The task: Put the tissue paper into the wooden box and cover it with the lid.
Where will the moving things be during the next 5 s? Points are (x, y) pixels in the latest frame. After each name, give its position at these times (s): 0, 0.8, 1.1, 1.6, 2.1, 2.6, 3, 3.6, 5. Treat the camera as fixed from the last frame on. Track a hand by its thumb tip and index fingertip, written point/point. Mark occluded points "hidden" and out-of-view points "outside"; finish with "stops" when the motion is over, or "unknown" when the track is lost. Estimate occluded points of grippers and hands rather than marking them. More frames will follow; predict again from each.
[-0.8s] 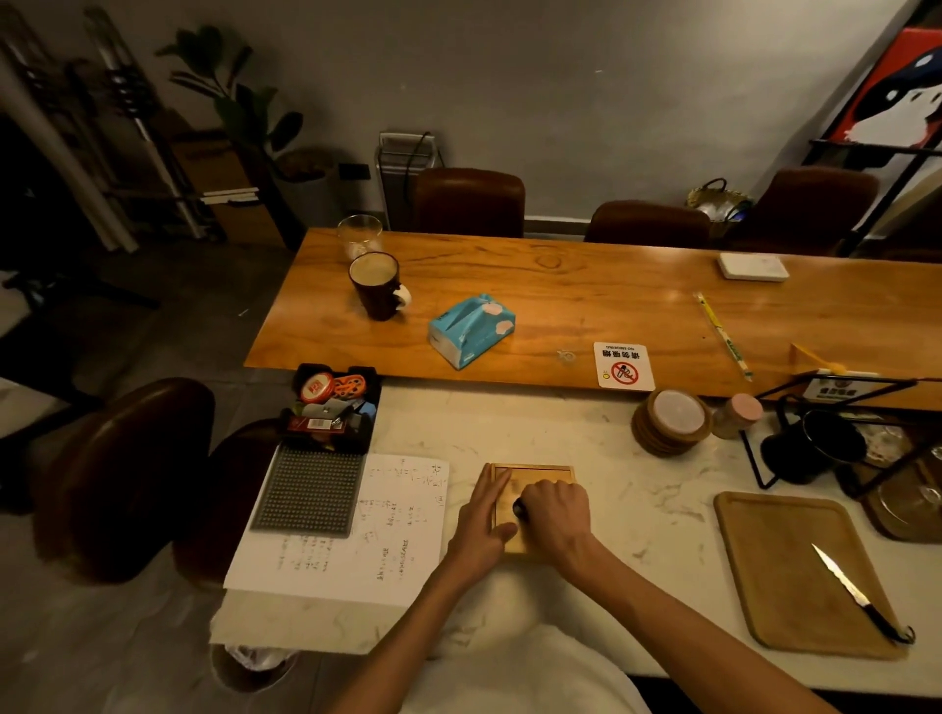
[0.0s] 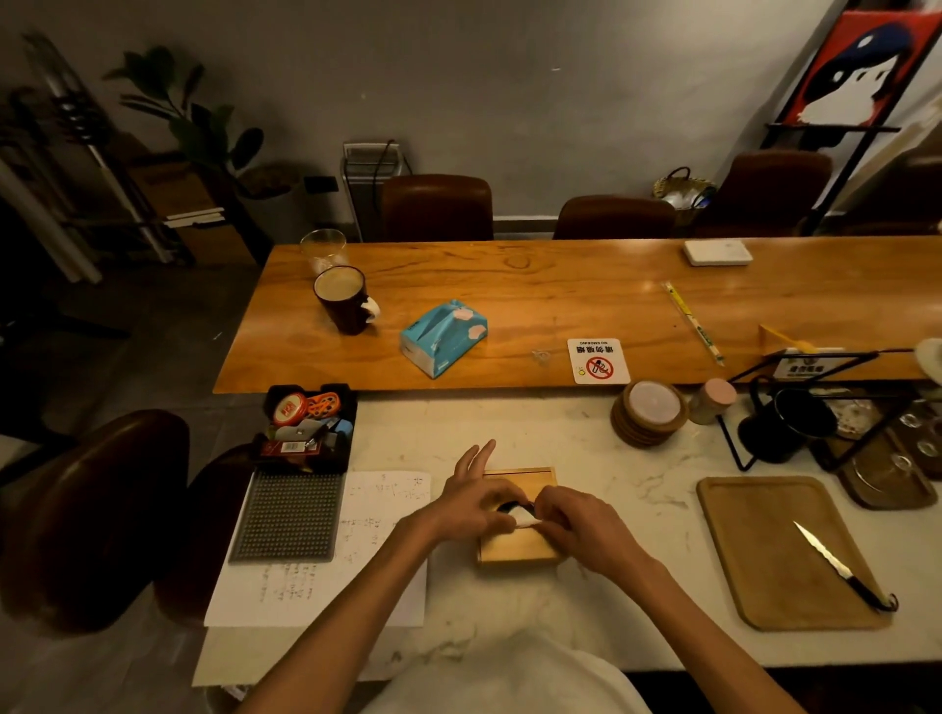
left hand: (516, 521)/(528, 498) (517, 503)/(519, 501) (507, 501)/(517, 489) (512, 508)/(510, 506) (506, 505)/(504, 500) (506, 498)/(503, 497) (502, 499)/(503, 495) (500, 495)/(500, 497) (498, 495)/(498, 489)
right hand: (535, 522)/(539, 517) (516, 513)/(520, 503) (526, 531)/(526, 523) (516, 518)/(522, 507) (530, 504)/(527, 498) (524, 489)/(524, 490) (520, 492)/(518, 492) (523, 502)/(523, 511) (530, 496)/(523, 505)

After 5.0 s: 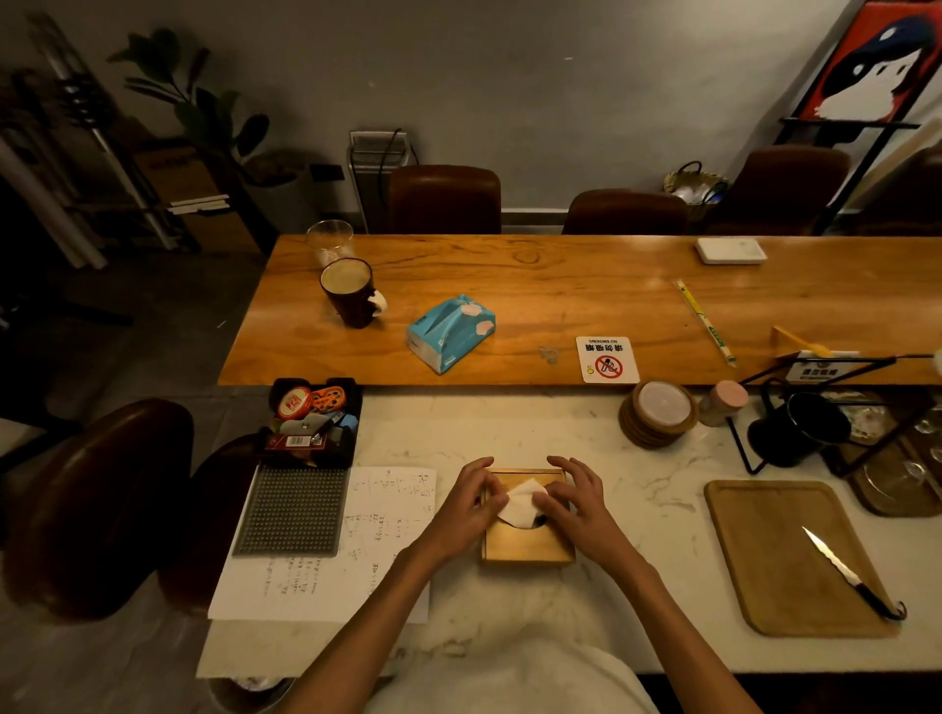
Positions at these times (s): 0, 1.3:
square wooden tissue box with lid: (527, 517) (471, 451)
white tissue paper: (521, 505) (465, 441)
left hand: (505, 495)/(504, 489) (427, 425)/(450, 435)
right hand: (537, 497)/(530, 506) (518, 420)/(488, 428)

